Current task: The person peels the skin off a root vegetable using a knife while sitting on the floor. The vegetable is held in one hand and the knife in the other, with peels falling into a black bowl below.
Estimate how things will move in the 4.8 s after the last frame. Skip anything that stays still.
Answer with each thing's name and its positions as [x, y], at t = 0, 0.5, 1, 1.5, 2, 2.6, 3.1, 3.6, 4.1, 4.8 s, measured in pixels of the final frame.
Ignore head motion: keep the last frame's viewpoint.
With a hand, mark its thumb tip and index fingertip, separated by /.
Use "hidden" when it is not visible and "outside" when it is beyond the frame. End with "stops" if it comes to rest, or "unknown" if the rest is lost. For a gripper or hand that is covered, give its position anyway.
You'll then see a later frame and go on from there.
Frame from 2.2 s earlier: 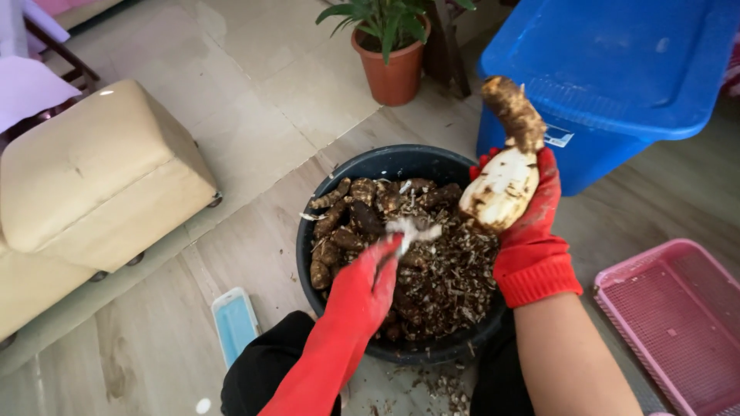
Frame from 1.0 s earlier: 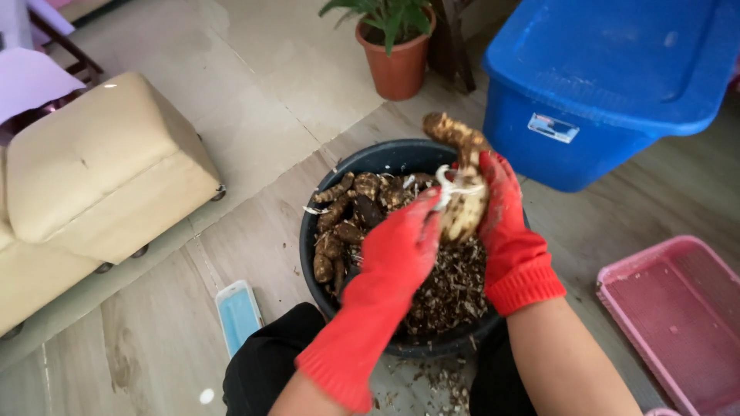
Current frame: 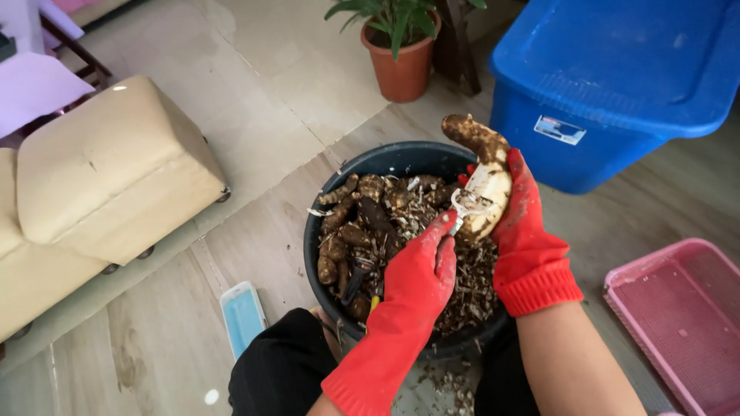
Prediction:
large curved taro root: [487, 183] [477, 198] [466, 201] [462, 202] [438, 226] [446, 213] [436, 227] [425, 226] [420, 227] [435, 239]
small metal peeler: [460, 210] [444, 190] [446, 178] [435, 235] [426, 187] [414, 207] [415, 195] [398, 184] [399, 196] [413, 262]
left hand: [447, 243]/[454, 214] [451, 223]/[455, 209] [427, 211]/[433, 195] [421, 270]/[424, 239] [407, 213]/[412, 190] [411, 241]/[411, 218] [408, 218]/[411, 201] [386, 204]/[385, 189] [390, 220]/[392, 202] [405, 291]/[408, 266]
right hand: [515, 149]/[484, 157] [507, 152]/[473, 162] [482, 163]/[453, 166] [487, 173]/[454, 180] [452, 174]/[423, 182] [467, 172]/[445, 177] [455, 208]/[440, 196] [428, 192]/[425, 198] [390, 268]/[410, 221] [408, 276]/[426, 237]

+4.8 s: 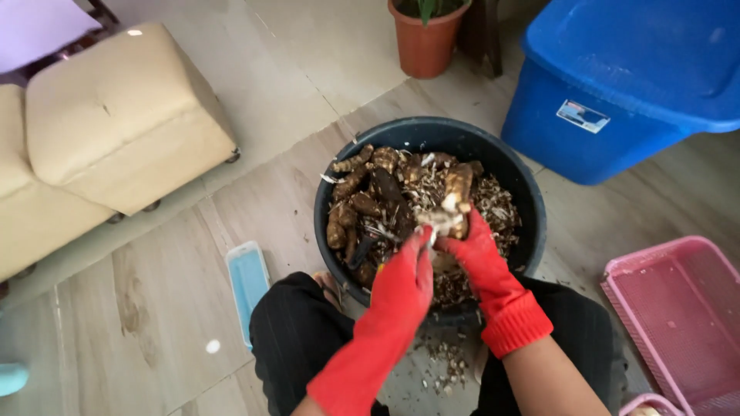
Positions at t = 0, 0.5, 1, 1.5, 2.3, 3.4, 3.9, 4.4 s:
large curved taro root: [456, 208] [460, 237] [466, 244] [472, 245] [470, 249] [466, 262] [453, 263] [449, 258]
small metal peeler: [435, 226] [441, 239] [448, 260] [459, 270] [450, 202] [438, 198] [442, 199] [434, 209]
left hand: [425, 254]/[429, 231] [436, 262]/[436, 241] [436, 292]/[440, 269] [447, 298]/[449, 275] [439, 221]/[440, 212] [430, 201]/[434, 197] [434, 213]/[434, 202] [437, 233]/[432, 218]
right hand: [426, 242]/[445, 206] [430, 265]/[455, 224] [436, 272]/[462, 231] [445, 277]/[475, 232] [449, 281]/[468, 237] [444, 300]/[461, 239] [429, 304]/[453, 232] [434, 295]/[454, 235]

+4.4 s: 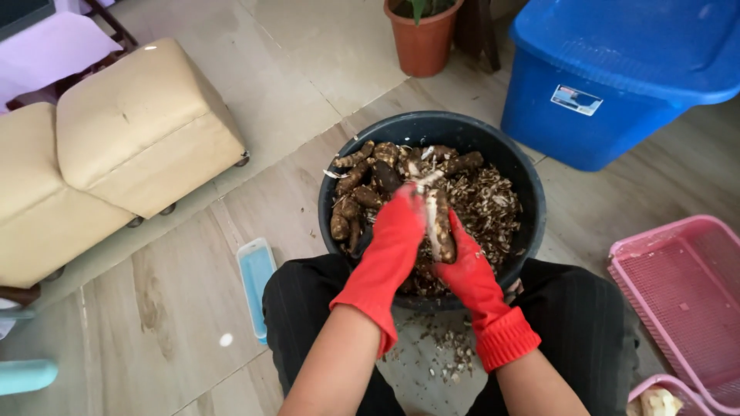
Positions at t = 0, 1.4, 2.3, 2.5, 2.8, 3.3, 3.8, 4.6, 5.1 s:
large curved taro root: [441, 233] [461, 214] [435, 219] [446, 213] [462, 211] [442, 218] [427, 221] [415, 225] [428, 217]
small metal peeler: [422, 184] [442, 214] [414, 178] [420, 222] [434, 212] [421, 208] [401, 208] [413, 164] [420, 177]
left hand: [425, 205]/[422, 194] [435, 238]/[438, 213] [400, 188]/[402, 177] [414, 246]/[416, 226] [431, 237]/[432, 215] [415, 227]/[416, 208] [392, 232]/[396, 211] [406, 196]/[410, 181] [408, 193]/[415, 178]
right hand: [427, 268]/[446, 212] [426, 225]/[456, 203] [418, 257]/[443, 219] [421, 246]/[448, 212] [434, 239]/[462, 212] [417, 253]/[441, 216] [409, 266]/[427, 223] [399, 284]/[413, 229] [412, 267]/[430, 218]

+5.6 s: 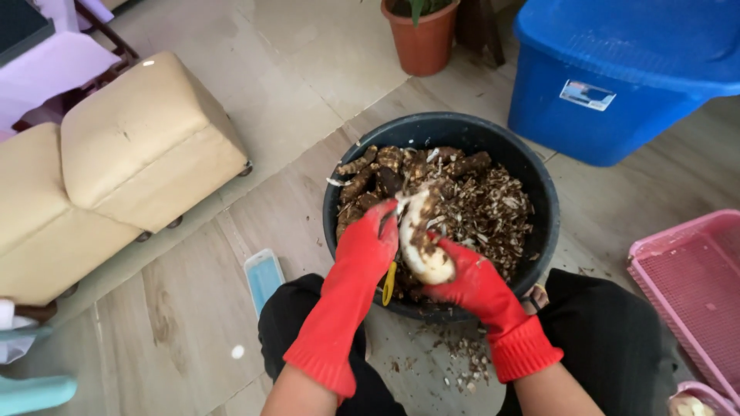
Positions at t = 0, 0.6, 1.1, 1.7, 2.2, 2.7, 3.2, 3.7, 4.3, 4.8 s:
large curved taro root: [421, 237] [416, 248] [436, 237] [452, 240] [460, 238] [446, 244] [445, 253] [425, 281] [425, 265] [418, 265]
small metal peeler: [405, 202] [387, 184] [412, 180] [435, 225] [435, 217] [432, 219] [441, 202] [445, 188] [447, 176] [429, 168]
left hand: [395, 224]/[400, 204] [397, 200]/[381, 192] [425, 202]/[433, 187] [420, 253]/[430, 230] [421, 244]/[430, 224] [410, 239]/[419, 219] [422, 223]/[435, 204] [432, 205]/[441, 190] [428, 198]/[440, 182] [417, 188]/[418, 172]
right hand: [410, 304]/[420, 243] [408, 318]/[415, 258] [456, 232]/[434, 219] [439, 259]/[459, 213] [456, 250]/[466, 210] [442, 258]/[445, 219] [435, 265]/[447, 227] [407, 291]/[408, 245] [417, 296]/[417, 244] [411, 306]/[408, 245]

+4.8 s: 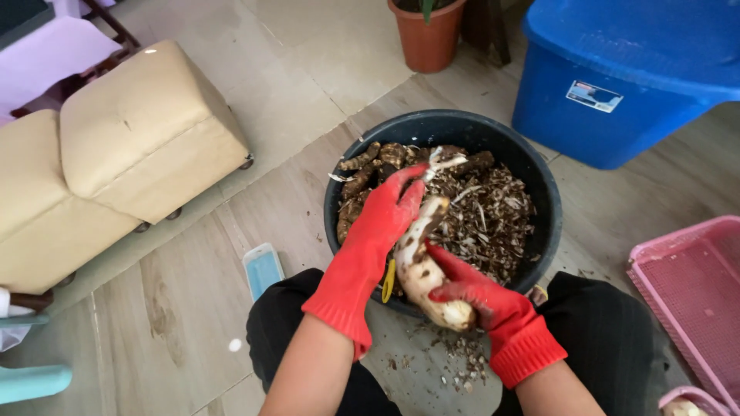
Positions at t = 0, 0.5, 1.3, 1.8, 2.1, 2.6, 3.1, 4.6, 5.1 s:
large curved taro root: [421, 263] [453, 232] [461, 234] [462, 235] [461, 229] [455, 231] [459, 230] [471, 222] [476, 226]
small metal peeler: [436, 166] [427, 168] [446, 174] [445, 223] [429, 191] [443, 190] [439, 223] [448, 187] [465, 223]
left hand: [424, 187]/[425, 170] [462, 194]/[437, 165] [437, 208]/[439, 175] [427, 243]/[431, 219] [422, 225]/[428, 198] [430, 216]/[436, 190] [419, 233]/[427, 221] [447, 221]/[435, 181] [453, 243]/[458, 218]
right hand: [414, 305]/[411, 243] [477, 233]/[445, 234] [462, 215]/[440, 227] [464, 215]/[447, 241] [469, 217]/[444, 228] [453, 223]/[464, 211] [457, 223]/[472, 207] [489, 205]/[491, 201] [495, 209]/[501, 209]

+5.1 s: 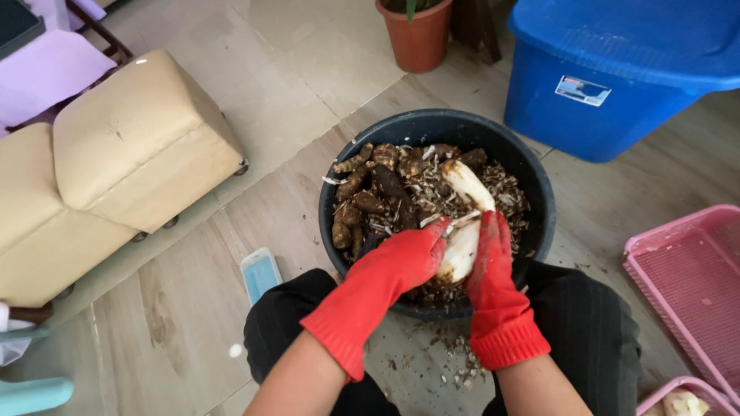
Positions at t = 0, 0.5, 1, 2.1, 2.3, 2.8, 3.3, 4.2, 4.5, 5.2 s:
large curved taro root: [467, 225] [460, 221] [465, 224] [458, 226] [451, 232] [467, 227] [469, 235] [467, 243] [461, 252] [447, 213]
small metal peeler: [456, 223] [441, 198] [461, 224] [415, 213] [431, 216] [406, 228] [418, 262] [414, 299] stops
serrated knife with yellow handle: [382, 288] [382, 288] [382, 288] [382, 288] [382, 288] [382, 288] hidden hidden hidden [402, 138]
left hand: [443, 243]/[449, 218] [434, 224]/[435, 200] [446, 247]/[453, 222] [413, 237]/[422, 213] [425, 237]/[427, 205] [381, 251]/[398, 225] [394, 286]/[413, 265] [405, 272]/[388, 258] [392, 272]/[382, 254] [394, 137]/[395, 109]
right hand: [486, 208]/[492, 207] [476, 202]/[478, 199] [481, 211]/[484, 205] [484, 206]/[442, 207] [452, 222]/[424, 215] [487, 205]/[449, 215] [490, 212]/[452, 213] [478, 219]/[455, 226] [457, 222]/[441, 237] [412, 187]/[421, 161]

